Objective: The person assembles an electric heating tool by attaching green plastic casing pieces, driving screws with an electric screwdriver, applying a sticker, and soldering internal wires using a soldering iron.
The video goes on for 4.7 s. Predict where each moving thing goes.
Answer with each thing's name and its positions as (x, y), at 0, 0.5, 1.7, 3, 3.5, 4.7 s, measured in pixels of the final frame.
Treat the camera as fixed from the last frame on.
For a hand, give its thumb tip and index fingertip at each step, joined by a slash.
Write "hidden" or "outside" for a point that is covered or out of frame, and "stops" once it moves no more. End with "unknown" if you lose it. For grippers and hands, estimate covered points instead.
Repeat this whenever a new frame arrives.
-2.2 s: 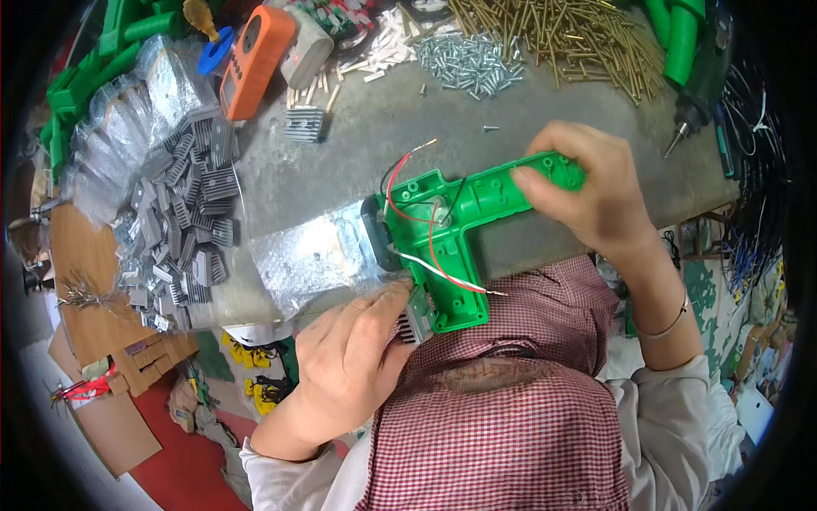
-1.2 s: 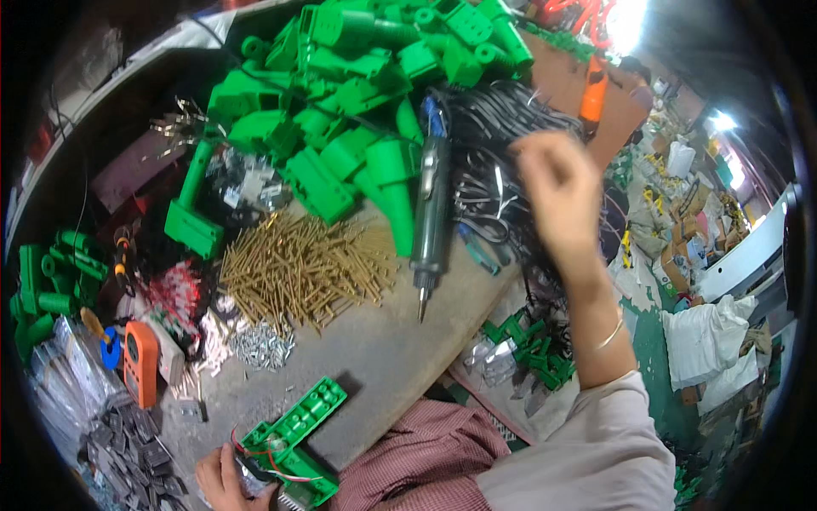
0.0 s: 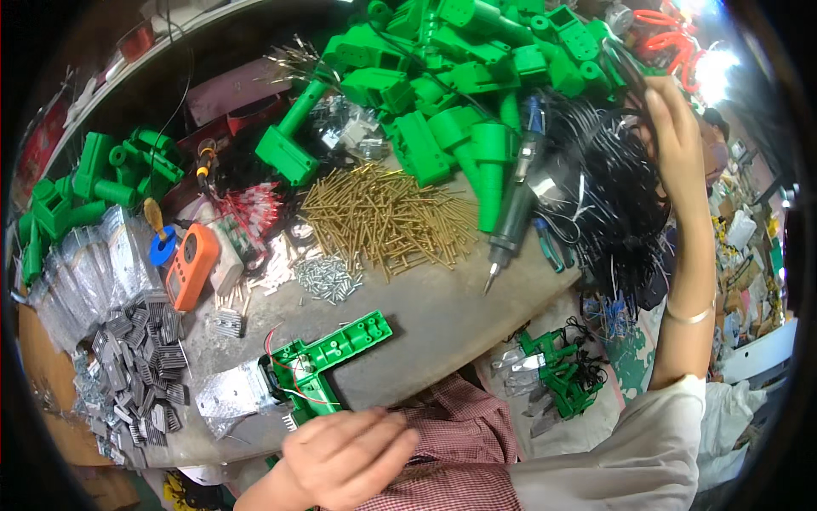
black power cord: (638, 96) (710, 194) (410, 267) (407, 274) (404, 280) (396, 284)
left hand: (378, 443)/(396, 435) (479, 437)/(441, 324) (240, 328)/(233, 315) (283, 376)/(275, 367) (293, 385)/(285, 379) (330, 393)/(308, 368)

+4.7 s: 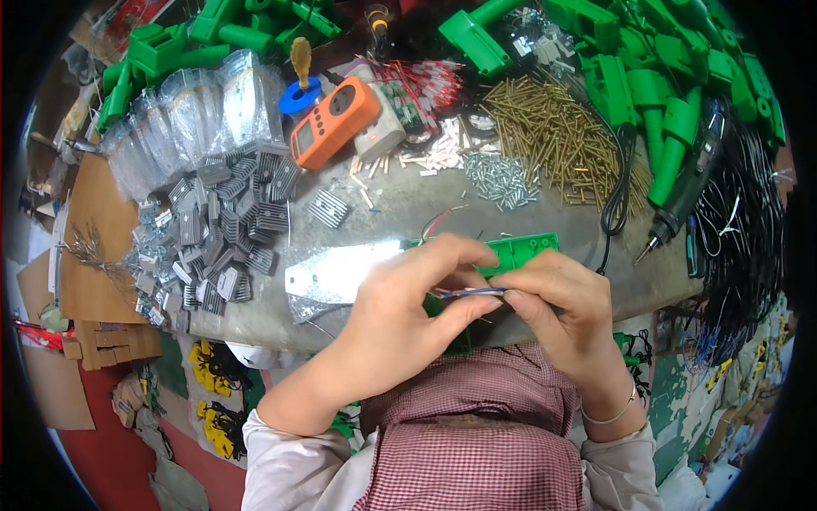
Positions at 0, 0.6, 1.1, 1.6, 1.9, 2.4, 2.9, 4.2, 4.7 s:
black power cord: (615, 208) (608, 219) (586, 229) (554, 226) (541, 233) (539, 231) (547, 224) (602, 217) (593, 223)
left hand: (491, 302)/(481, 264) (357, 345)/(363, 311) (467, 300)/(468, 287) (475, 290)/(473, 276) (472, 297)/(475, 290) (462, 303)/(469, 299) (463, 308)/(474, 300) (499, 276)/(505, 264) (505, 281)/(513, 269)
right hand: (511, 296)/(508, 280) (526, 307)/(538, 302) (506, 280)/(507, 266) (496, 284)/(500, 276) (492, 282)/(494, 284) (493, 295)/(493, 298) (494, 296)/(500, 298) (573, 295)/(585, 287) (574, 314)/(576, 301)

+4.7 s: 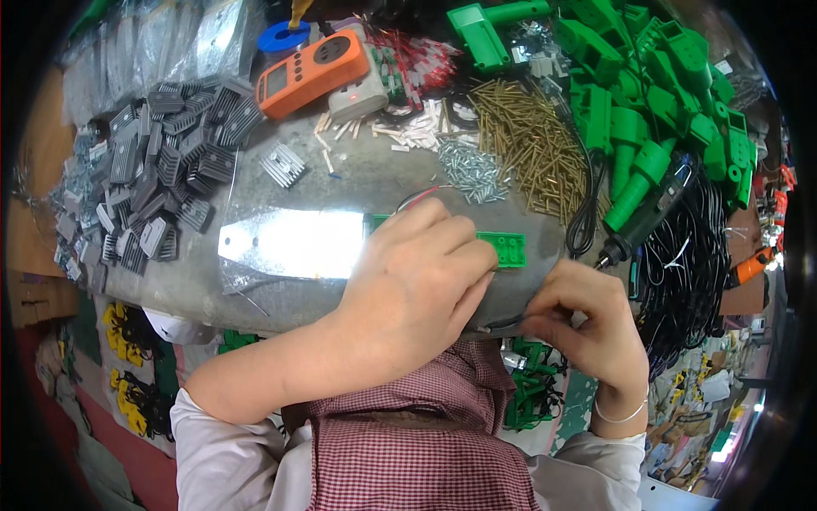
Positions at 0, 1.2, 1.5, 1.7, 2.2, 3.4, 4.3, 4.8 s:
left hand: (472, 275)/(486, 264) (465, 287)/(485, 278) (461, 291)/(478, 282) (465, 293)/(481, 281) (467, 291)/(484, 279) (303, 257)/(290, 243) unknown
right hand: (532, 318)/(538, 305) (497, 290)/(494, 302) (504, 287)/(502, 313) (507, 284)/(513, 273) (501, 284)/(509, 283) (386, 46)/(376, 13) outside (406, 19)/outside

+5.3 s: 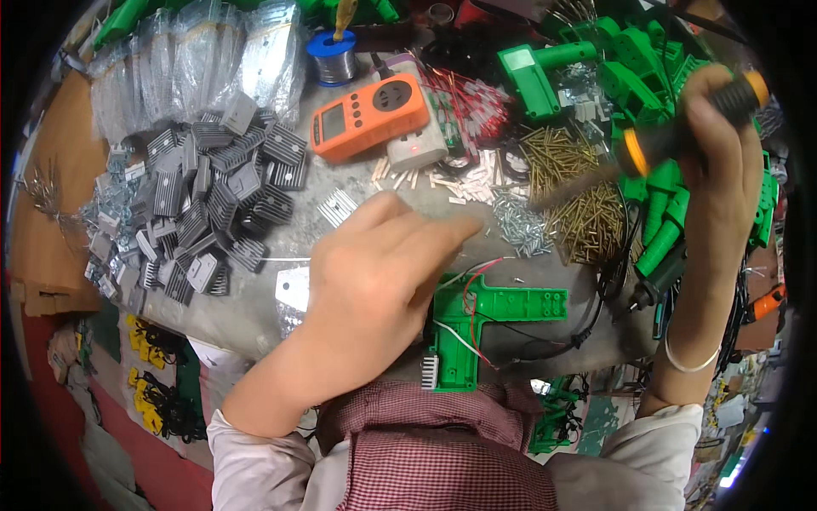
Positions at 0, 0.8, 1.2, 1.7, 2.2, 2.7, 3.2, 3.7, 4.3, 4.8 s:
black and orange soldering iron: (654, 144) (660, 193) (654, 192) (653, 192) (719, 250) (701, 302) (698, 296) (703, 300) (670, 313) (657, 301)
left hand: (436, 255)/(463, 227) (477, 253)/(503, 222) (479, 254)/(502, 222) (482, 257)/(506, 224) (465, 305)/(502, 285) (522, 323)/(561, 299) (527, 321)/(567, 296) (521, 331)/(567, 305) (454, 354)/(496, 323) (463, 348)/(507, 320)
right hand: (691, 92)/(675, 78) (701, 142)/(681, 133) (693, 143)/(680, 143) (693, 139)/(680, 148) (768, 206)/(747, 190) (752, 250)/(736, 231) (744, 242)/(731, 233) (750, 249)/(736, 239) (723, 264)/(696, 252) (706, 255)/(683, 241)

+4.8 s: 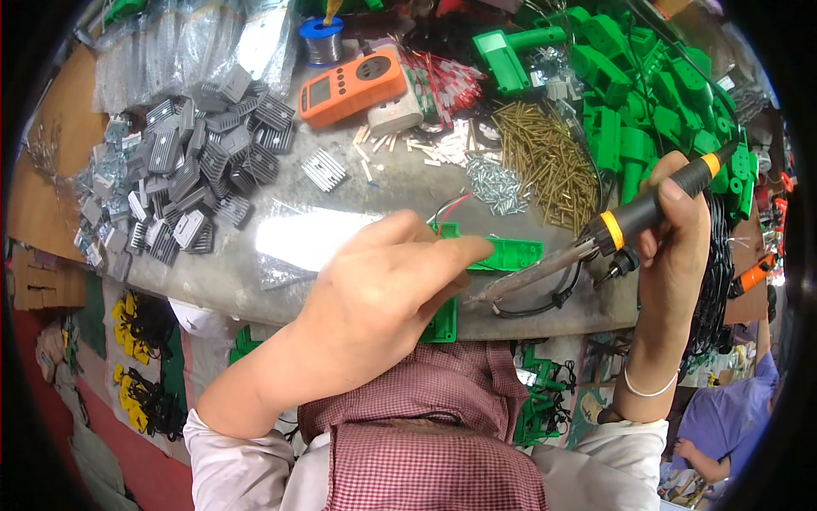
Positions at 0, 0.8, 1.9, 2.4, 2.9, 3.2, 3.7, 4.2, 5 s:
black power cord: (574, 271) (574, 271) (574, 271) (621, 244) (599, 227) (583, 223) (576, 224) (578, 221) (581, 219)
black and orange soldering iron: (628, 222) (634, 218) (434, 15) stops
small white insulating sleeve: hidden (510, 311) hidden hidden (498, 272) (480, 276) (469, 278) (472, 267) (466, 268)
left hand: (438, 288)/(479, 247) (284, 212)/(295, 182) (428, 282)/(438, 276) (402, 277)/(407, 270) (441, 286)/(450, 266) (446, 285)/(457, 267) (448, 284)/(463, 265) (447, 278)/(470, 258) (448, 276)/(463, 249)
right hand: (670, 177)/(649, 176) (677, 176)/(657, 176) (525, 230)/(516, 225) (460, 312)/(466, 297) (489, 285)/(498, 280) (480, 283)/(488, 286) (474, 282)/(482, 285) (484, 264)/(492, 289) (479, 267)/(483, 281)

